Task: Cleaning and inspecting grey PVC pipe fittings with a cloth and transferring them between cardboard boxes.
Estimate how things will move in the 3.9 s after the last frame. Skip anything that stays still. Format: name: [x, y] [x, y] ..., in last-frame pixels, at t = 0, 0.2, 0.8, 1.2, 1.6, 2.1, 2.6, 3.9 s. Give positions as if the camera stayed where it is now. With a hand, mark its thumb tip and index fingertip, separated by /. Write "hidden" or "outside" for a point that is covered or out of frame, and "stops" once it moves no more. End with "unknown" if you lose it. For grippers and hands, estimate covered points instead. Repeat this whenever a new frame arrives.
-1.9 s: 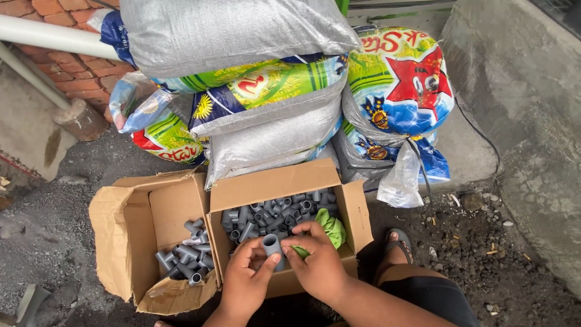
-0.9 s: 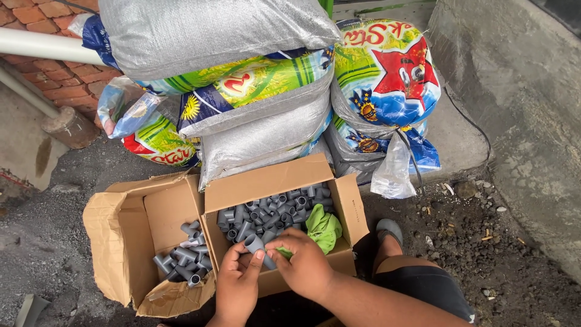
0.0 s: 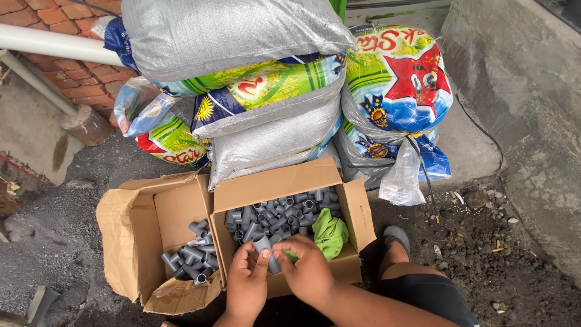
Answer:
grey PVC tee fitting: [266, 252] [267, 253] [267, 254] [264, 251] [269, 259] [269, 250] [268, 230] [262, 203]
green cloth: [327, 234] [328, 235] [325, 237] [322, 239] [324, 236] [323, 234] [321, 228] [285, 200]
left hand: [265, 252]/[263, 243] [264, 253]/[261, 244] [265, 254]/[268, 245] [259, 253]/[257, 242] [258, 249]/[267, 244] [265, 247]/[265, 235] [272, 243]/[265, 223] [258, 220]/[256, 215]
right hand: [277, 253]/[274, 247] [280, 247]/[277, 241] [277, 254]/[273, 251] [271, 267]/[267, 261] [273, 258]/[270, 253] [273, 252]/[267, 245] [270, 239]/[265, 233] [275, 194]/[272, 192]

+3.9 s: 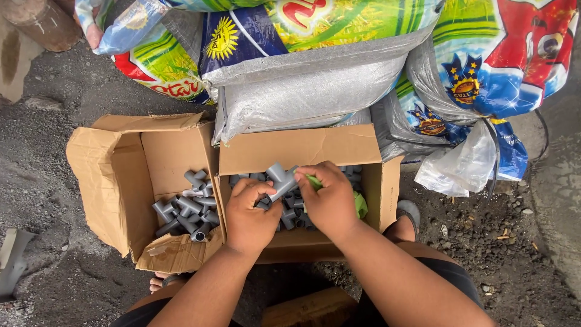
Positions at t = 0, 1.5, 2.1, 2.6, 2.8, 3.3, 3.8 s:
grey PVC tee fitting: [282, 182] [280, 189] [279, 182] [277, 182] [277, 180] [280, 179] [271, 189]
green cloth: [314, 184] [305, 209] [302, 200] [297, 204] [347, 202] [303, 193] [348, 212]
left hand: [274, 199]/[273, 194] [273, 199]/[272, 182] [283, 196]/[276, 181] [281, 191]/[276, 184] [282, 191]/[279, 186] [279, 186]/[277, 181] [276, 199]/[271, 192]
right hand: [301, 174]/[298, 170] [288, 182]/[287, 183] [298, 170]/[298, 166] [294, 175]/[292, 171] [291, 181]/[288, 177] [298, 172]/[298, 168] [284, 195]/[281, 190]

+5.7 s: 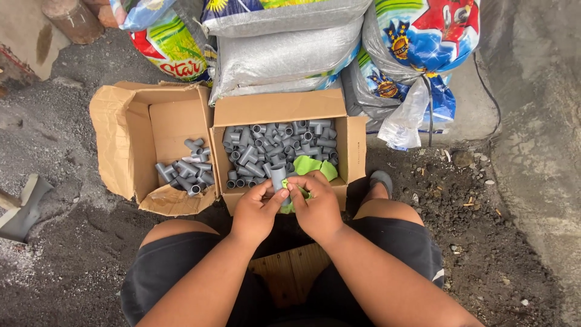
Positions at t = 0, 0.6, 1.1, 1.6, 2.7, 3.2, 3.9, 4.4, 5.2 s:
green cloth: [311, 170] [309, 168] [309, 167] [297, 179] [301, 165] [300, 165] [311, 164] stops
left hand: [284, 191]/[280, 181] [280, 186]/[280, 181] [279, 182]/[276, 173] [280, 184]/[274, 171] [281, 187]/[274, 169] [279, 186]/[274, 172] [281, 185]/[281, 168] stops
right hand: [292, 185]/[290, 181] [289, 184]/[283, 178] [286, 184]/[280, 177] [297, 170]/[292, 163] [291, 174]/[288, 171] [297, 170]/[293, 168] [297, 173]/[292, 171] [292, 172]/[288, 170] [290, 174]/[285, 168]

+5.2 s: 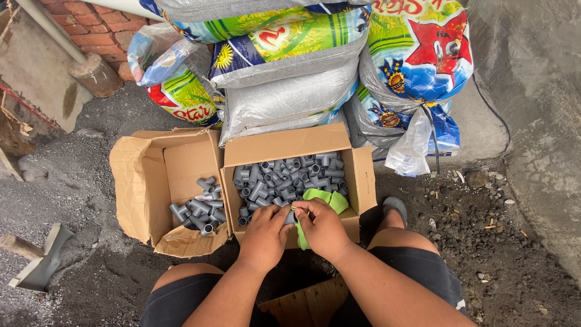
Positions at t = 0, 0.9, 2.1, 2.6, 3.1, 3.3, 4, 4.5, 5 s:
grey PVC tee fitting: [290, 217] [285, 219] [288, 218] [288, 215] [279, 212] [283, 209] [276, 207] [276, 214] [274, 215]
green cloth: [320, 200] [319, 202] [311, 203] [308, 203] [315, 201] stops
left hand: [289, 227]/[288, 206] [284, 224]/[286, 205] [286, 225]/[289, 207] [287, 224]/[288, 206] [288, 217]/[279, 201] [290, 220]/[284, 197] [287, 218]/[275, 193] [280, 216]/[279, 202] [281, 220]/[278, 200]
right hand: [298, 210]/[293, 205] [289, 221]/[281, 214] [293, 215]/[286, 209] [296, 208]/[290, 204] [294, 213]/[288, 210] [295, 208]/[291, 204] [289, 207]/[283, 199] [288, 217]/[280, 201] [286, 218]/[277, 209]

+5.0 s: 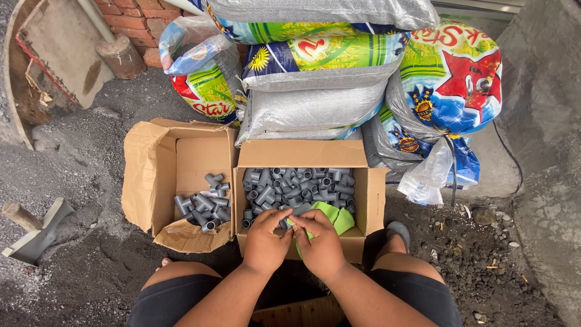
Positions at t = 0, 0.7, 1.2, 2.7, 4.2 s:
left hand: [290, 229]/[291, 208] [292, 233]/[288, 213] [292, 233]/[291, 223] [290, 235]/[293, 230] [296, 234]/[289, 228]
right hand: [297, 228]/[290, 217] [297, 227]/[291, 214] [302, 221]/[297, 213] [306, 219]/[300, 212] [297, 224]/[293, 215]

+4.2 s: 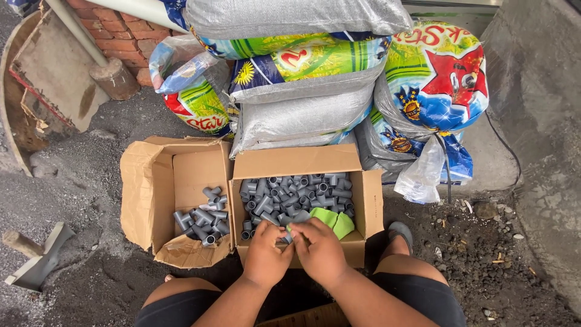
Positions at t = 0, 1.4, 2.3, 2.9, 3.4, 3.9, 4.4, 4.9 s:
grey PVC tee fitting: [286, 236] [290, 233] [292, 234] [288, 221] [287, 222] [285, 215] [288, 217] [277, 211]
left hand: [294, 242]/[287, 237] [290, 232]/[287, 224] [294, 234]/[299, 229] [289, 230]/[294, 232] [289, 231]/[294, 233] [282, 226]/[288, 225] [289, 230]/[294, 231] [279, 222]/[282, 223]

